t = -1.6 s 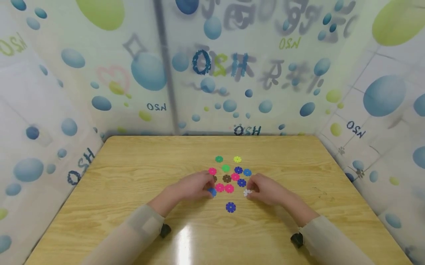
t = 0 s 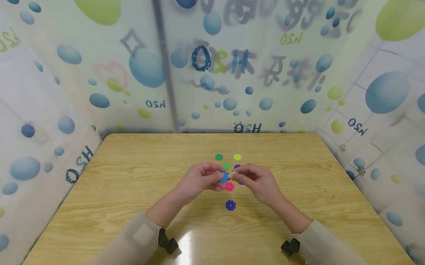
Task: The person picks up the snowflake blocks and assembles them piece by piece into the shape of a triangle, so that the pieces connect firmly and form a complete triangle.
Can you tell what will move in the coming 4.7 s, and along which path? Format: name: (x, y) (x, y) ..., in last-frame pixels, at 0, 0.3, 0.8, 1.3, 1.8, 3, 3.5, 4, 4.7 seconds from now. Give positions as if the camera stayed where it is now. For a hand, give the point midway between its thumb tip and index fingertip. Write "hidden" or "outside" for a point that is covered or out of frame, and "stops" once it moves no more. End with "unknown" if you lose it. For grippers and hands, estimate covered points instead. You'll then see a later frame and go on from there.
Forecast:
light blue snowflake block: (224, 177) (225, 177) (224, 180) (219, 175) (219, 176) hidden (215, 179) (209, 177) (211, 177)
white snowflake block: (232, 174) (230, 175) (227, 178) (225, 172) (226, 173) (228, 177) (224, 178) (217, 176) (219, 177)
dark blue snowflake block: (230, 205) (230, 205) (230, 205) (230, 205) (237, 188) (236, 179) (232, 180) (227, 177) (228, 178)
right hand: (230, 175) (229, 176) (227, 180) (227, 200) (232, 189) (234, 180) (230, 180) (239, 180) (241, 184)

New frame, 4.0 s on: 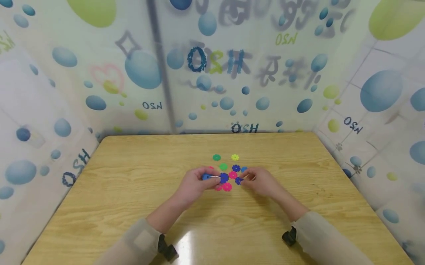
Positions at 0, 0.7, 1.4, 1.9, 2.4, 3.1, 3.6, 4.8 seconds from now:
dark blue snowflake block: (239, 180) (243, 184) (235, 178) (233, 178) (233, 174) (232, 178) stops
light blue snowflake block: (244, 169) (244, 169) (244, 169) (244, 169) (244, 170) (244, 170) (247, 172) (237, 177)
right hand: (237, 180) (239, 184) (234, 179) (233, 181) (233, 175) (242, 168) (244, 172) (236, 175)

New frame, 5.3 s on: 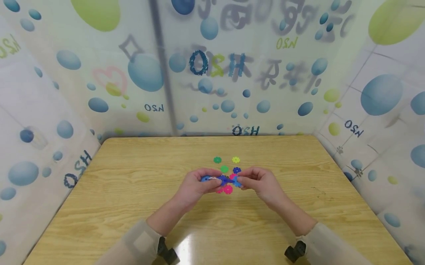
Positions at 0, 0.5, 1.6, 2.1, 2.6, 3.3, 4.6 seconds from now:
light blue snowflake block: (205, 179) (206, 178) (207, 165) (207, 162) (207, 164) (212, 167) (218, 172)
white snowflake block: (214, 178) (215, 178) (213, 168) (211, 167) (207, 171) (208, 174) (215, 179)
dark blue snowflake block: (223, 180) (223, 180) (219, 174) (216, 174) (207, 179) (207, 181) (213, 188)
dark blue snowflake block: (230, 181) (230, 180) (225, 178) (219, 180) (206, 185) (203, 188) (211, 196)
light blue snowflake block: (237, 181) (237, 181) (230, 183) (223, 187) (206, 193) (202, 197) (209, 204)
dark blue snowflake block: (236, 170) (236, 170) (236, 170) (236, 170) (236, 170) (238, 174) (226, 172)
left hand: (217, 178) (218, 176) (212, 169) (212, 165) (209, 168) (209, 170) (213, 173)
right hand: (234, 178) (235, 177) (231, 183) (224, 187) (233, 178) (237, 174) (224, 174)

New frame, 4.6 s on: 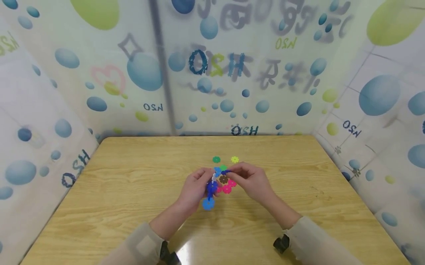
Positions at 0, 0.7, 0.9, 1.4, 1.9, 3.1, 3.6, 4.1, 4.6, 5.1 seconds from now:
light blue snowflake block: (209, 204) (209, 207) (211, 208) (210, 208) (214, 199) (214, 197) (215, 198) (215, 197) (217, 197) (214, 194)
pink snowflake block: (232, 183) (232, 183) (232, 183) (232, 183) (232, 183) (234, 174) (234, 174) stops
left hand: (212, 172) (212, 173) (213, 173) (215, 174) (220, 173) stops

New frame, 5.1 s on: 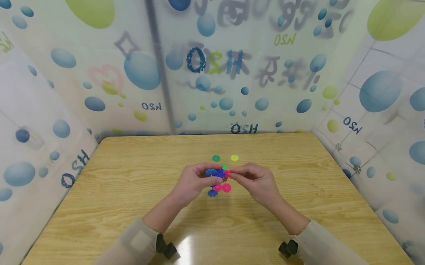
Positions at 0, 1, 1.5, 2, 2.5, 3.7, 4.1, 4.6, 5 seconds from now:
light blue snowflake block: (211, 172) (207, 174) (204, 174) (206, 177) (205, 175) (207, 176) (206, 174) (206, 172) (195, 173)
dark blue snowflake block: hidden hidden (209, 188) (209, 192) (209, 190) hidden hidden hidden (200, 186)
dark blue snowflake block: (212, 188) (212, 192) (212, 194) (211, 197) (210, 196) hidden hidden hidden (201, 191)
light blue snowflake block: (212, 194) (213, 192) (212, 200) (212, 202) (211, 202) (211, 195) (211, 194) (210, 193) (201, 196)
dark blue snowflake block: (219, 173) (216, 175) (212, 174) (214, 177) (212, 174) (212, 175) (212, 174) (212, 171) (201, 171)
pink snowflake block: (227, 173) (225, 175) (221, 172) (223, 176) (221, 175) (222, 174) (221, 173) (221, 171) (210, 170)
yellow snowflake block: (234, 158) (234, 158) (235, 158) (238, 164) (241, 174) (230, 175) (229, 173) (228, 172) (219, 173)
left hand: (219, 174) (221, 175) (218, 174) (219, 178) (219, 176) (220, 175) (218, 175) (219, 173) (208, 172)
right hand: (228, 175) (230, 171) (234, 158) (235, 165) (239, 172) (230, 171) (228, 170) (229, 168) (225, 184)

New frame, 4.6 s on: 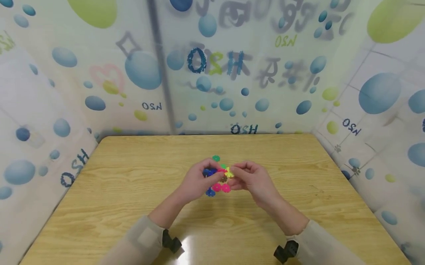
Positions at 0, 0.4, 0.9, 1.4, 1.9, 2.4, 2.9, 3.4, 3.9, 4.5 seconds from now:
light blue snowflake block: (207, 172) (195, 173) (196, 173) (198, 173) (199, 172) (200, 173) (202, 172) (194, 170) stops
light blue snowflake block: (211, 193) (201, 196) (203, 197) (205, 196) (206, 196) (207, 194) (209, 194) (204, 194) stops
dark blue snowflake block: (212, 172) (202, 171) (203, 172) (206, 172) (206, 171) (207, 173) (209, 171) (202, 169) stops
pink snowflake block: (221, 171) (210, 170) (212, 171) (214, 171) (215, 170) (216, 170) (218, 170) (210, 167) stops
yellow snowflake block: (228, 172) (219, 173) (221, 174) (223, 172) (224, 172) (225, 172) (227, 171) (219, 168) stops
pink snowflake block: (226, 188) (226, 188) (231, 187) (235, 173) (233, 172) (232, 171) (232, 170) (227, 167) stops
brown snowflake block: (223, 179) (223, 179) (223, 179) (223, 179) (223, 179) (223, 179) (223, 179) (223, 179) (224, 178) (238, 174)
left hand: (220, 173) (209, 172) (210, 173) (213, 173) (214, 173) (220, 172) (221, 171) (212, 168) stops
right hand: (229, 168) (225, 184) (227, 187) (234, 173) (233, 171) (232, 172) (232, 171) (228, 171) (219, 179) (237, 172)

